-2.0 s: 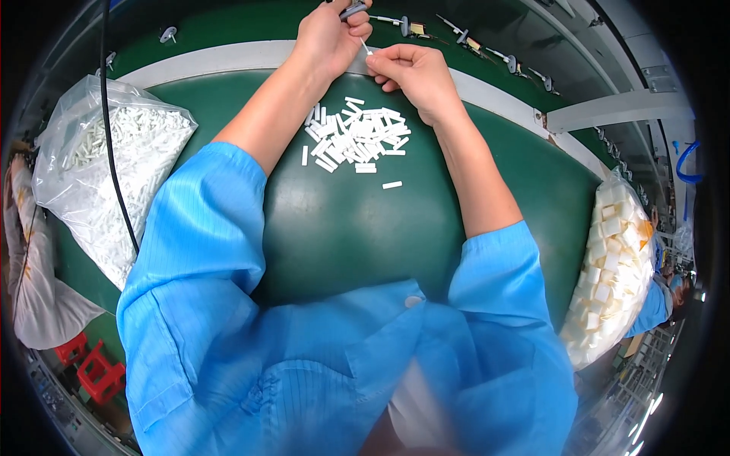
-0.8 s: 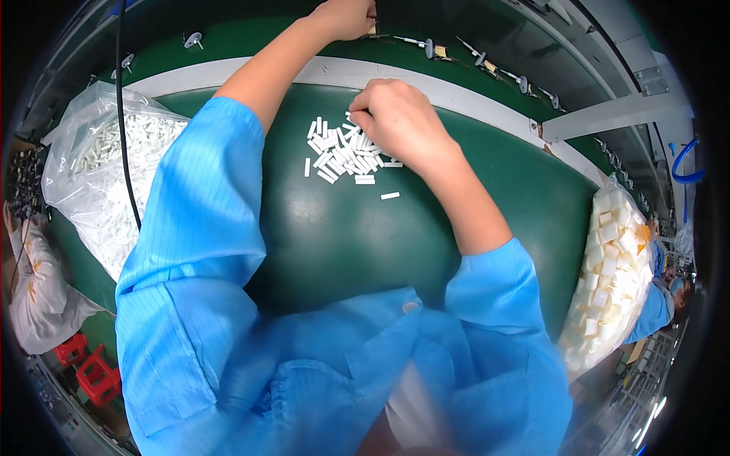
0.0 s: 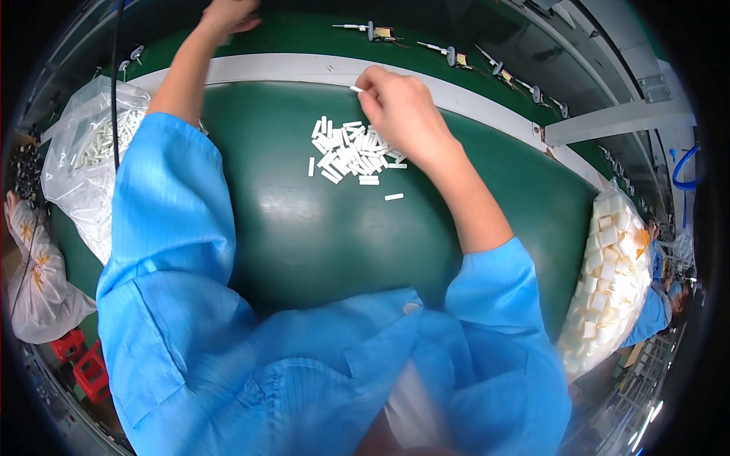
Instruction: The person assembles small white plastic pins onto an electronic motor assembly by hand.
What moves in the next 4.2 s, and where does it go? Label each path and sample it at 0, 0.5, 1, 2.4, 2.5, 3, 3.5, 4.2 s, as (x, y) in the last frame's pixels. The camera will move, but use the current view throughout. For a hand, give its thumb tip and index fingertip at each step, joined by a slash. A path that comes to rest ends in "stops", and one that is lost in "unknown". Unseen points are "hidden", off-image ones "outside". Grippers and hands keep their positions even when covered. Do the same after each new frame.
small motor assembly: (242, 16) (385, 35) (364, 28) (383, 30) (384, 31) (377, 43) (380, 25) (425, 43)
small motor assembly: (123, 66) (123, 66) (123, 66) (123, 66) (123, 66) (123, 66) (123, 66) (167, 30)
white plastic pin: (357, 89) (381, 66) (373, 70) (393, 49) (393, 47) (390, 53) hidden hidden
left hand: outside/(258, 5) (384, 15)/(391, 20) (355, 2)/(365, 6) (370, 24)/(383, 21) (372, 24)/(385, 22) (369, 33)/(387, 31) (381, 18)/(376, 16) (177, 32)/(164, 28)
right hand: (374, 95)/(373, 91) (383, 71)/(385, 68) (369, 77)/(369, 83) (395, 56)/(393, 56) (396, 55)/(390, 57) (393, 65)/(398, 59) (398, 131)/(393, 111) (392, 121)/(394, 114)

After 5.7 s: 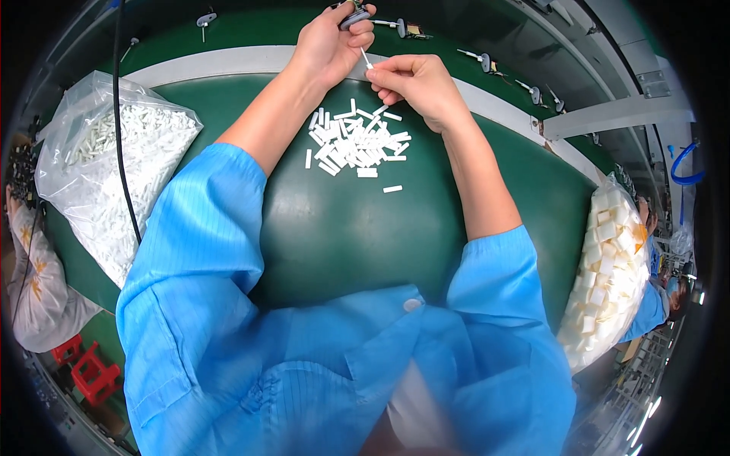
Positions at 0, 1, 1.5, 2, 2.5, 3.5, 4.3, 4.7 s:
small motor assembly: (356, 15) (394, 17) (390, 8) (429, 38) stops
small motor assembly: (206, 21) (206, 21) (206, 21) (206, 21) (306, 4) (372, 22) (347, 13) (387, 23)
small motor assembly: (133, 42) (133, 42) (133, 42) (133, 42) (133, 42) (133, 42) (133, 42) (195, 3)
white plastic pin: (370, 66) (390, 37) hidden hidden hidden hidden hidden hidden
white plastic pin: hidden hidden hidden (366, 105) (371, 62) (393, 39) hidden hidden
left hand: (344, 2)/(355, 2) (368, 11)/(383, 10) outside/(378, 4) outside outside (371, 19)/(385, 19) (343, 4)/(333, 5) (211, 6)/(195, 0)
right hand: (368, 73)/(368, 74) (388, 55)/(395, 47) (387, 76)/(390, 60) (387, 104)/(379, 99) (368, 69)/(369, 61) (397, 48)/(399, 44) (392, 115)/(401, 113) (401, 110)/(394, 102)

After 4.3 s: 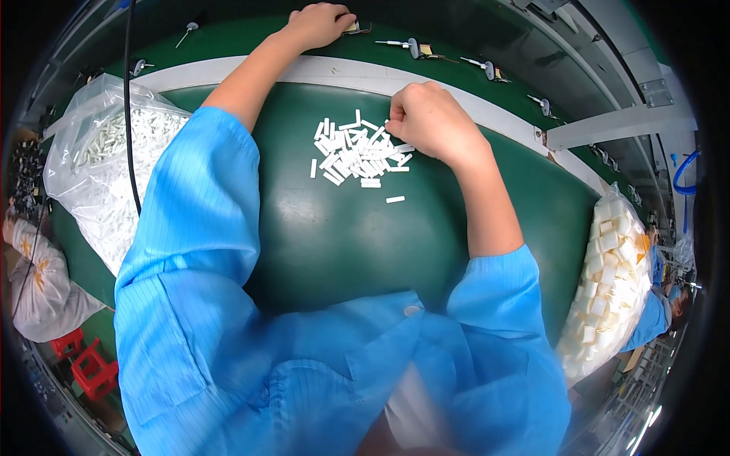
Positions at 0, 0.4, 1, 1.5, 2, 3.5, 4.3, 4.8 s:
small motor assembly: (351, 25) (491, 71) stops
small motor assembly: (192, 26) (204, 11) (366, 18) (364, 26) (371, 30) (438, 45) stops
small motor assembly: (139, 67) (139, 67) (139, 67) (139, 67) (139, 67) hidden (358, 27) (359, 28)
white plastic pin: (388, 123) (388, 119) (385, 66) (379, 73) (383, 65) hidden hidden hidden
white plastic pin: hidden hidden hidden hidden hidden (364, 108) (372, 74) (373, 73)
left hand: (348, 15)/(339, 16) (220, 13)/(204, 7) (365, 2)/(368, 6) (355, 13)/(368, 17) (367, 17)/(380, 20) (197, 26)/(184, 21) (351, 12)/(362, 14) (350, 10)/(361, 14)
right hand: (395, 126)/(404, 124) (405, 121)/(398, 113) (380, 72)/(380, 70) (376, 79)/(377, 80) (385, 72)/(383, 72) (376, 111)/(373, 107) (373, 79)/(373, 76) (369, 81)/(371, 81)

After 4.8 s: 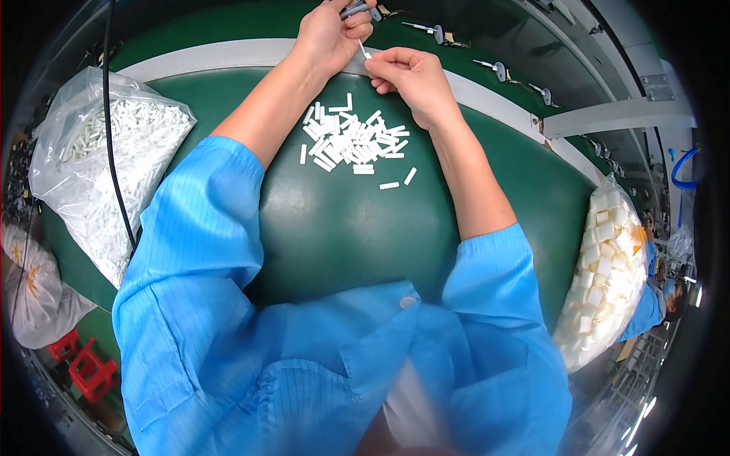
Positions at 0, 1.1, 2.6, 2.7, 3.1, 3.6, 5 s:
small motor assembly: (356, 9) (374, 16) (400, 13) stops
white plastic pin: (368, 57) (395, 35) hidden hidden hidden hidden hidden
pile of white plastic pins: (354, 138) (354, 138) (349, 136) (354, 134) (373, 130) (377, 135) (359, 129)
left hand: outside (372, 14)/(383, 10) (358, 144)/(342, 85) (366, 143)/(348, 82) (371, 98)/(365, 65) (372, 119)/(384, 83) outside
right hand: (364, 65)/(366, 65) (399, 44)/(406, 41) (341, 95)/(356, 52) (352, 80)/(366, 46) (412, 116)/(418, 107) (411, 110)/(411, 106) (393, 70)/(395, 63)

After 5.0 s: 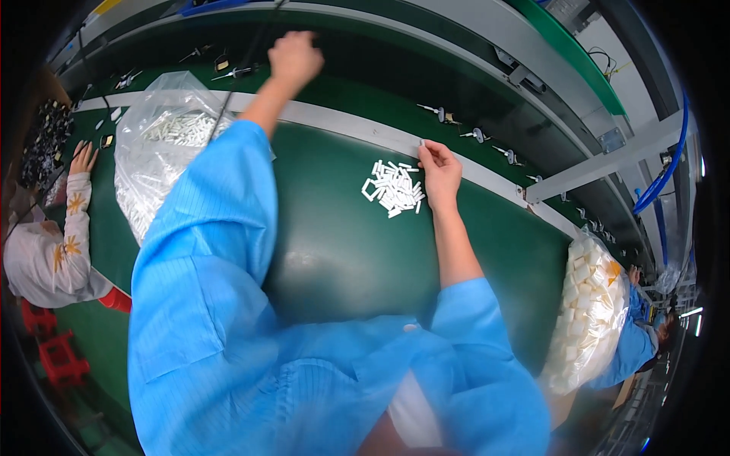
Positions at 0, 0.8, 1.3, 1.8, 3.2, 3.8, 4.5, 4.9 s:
small motor assembly: (242, 71) (428, 78) (412, 82) (415, 86) (463, 121) stops
small motor assembly: (221, 64) (221, 64) (221, 64) (221, 64) (221, 64) (256, 62) (381, 82) (387, 87)
white plastic pin: (422, 144) (417, 111) (403, 121) (405, 120) hidden hidden hidden hidden
left hand: (315, 54)/(313, 43) (411, 66)/(417, 72) (393, 70)/(401, 73) (396, 73)/(403, 75) (387, 72)/(381, 69) (263, 59)/(264, 55) (385, 74)/(394, 79) (388, 79)/(396, 84)
right hand: (421, 149)/(422, 143) (414, 118)/(412, 117) (403, 128)/(401, 128) (406, 125)/(403, 127) (411, 166)/(411, 163) (410, 138)/(408, 131) (398, 132)/(400, 133) (397, 130)/(397, 131)

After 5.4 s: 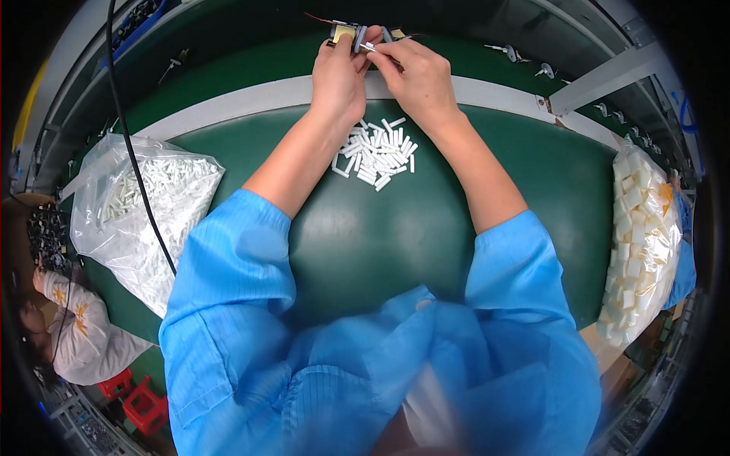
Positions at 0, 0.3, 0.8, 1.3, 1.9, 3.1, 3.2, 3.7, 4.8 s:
small motor assembly: (348, 36) (347, 9) (334, 41) stops
small motor assembly: (179, 58) (179, 58) (179, 58) (201, 43) (322, 28) (332, 23) (334, 32) (359, 37) (359, 37)
white plastic pin: hidden hidden hidden (344, 103) (349, 74) hidden hidden hidden hidden
white plastic pin: hidden hidden hidden hidden (367, 118) (365, 119) (368, 112) (368, 83) (365, 64)
left hand: (339, 35)/(356, 27) (348, 11)/(355, 12) (260, 14)/(256, 10) (208, 46)/(199, 45) (312, 23)/(323, 21) (331, 15)/(328, 18) (333, 22)/(330, 21) (170, 62)/(164, 63) (271, 3)/(284, 5)
right hand: (373, 55)/(378, 46) (374, 64)/(377, 54) (376, 118)/(374, 117) (362, 103)/(354, 102) (348, 80)/(353, 84) (372, 108)/(382, 101) (374, 116)/(382, 109) (375, 91)/(371, 79) (353, 71)/(352, 65)

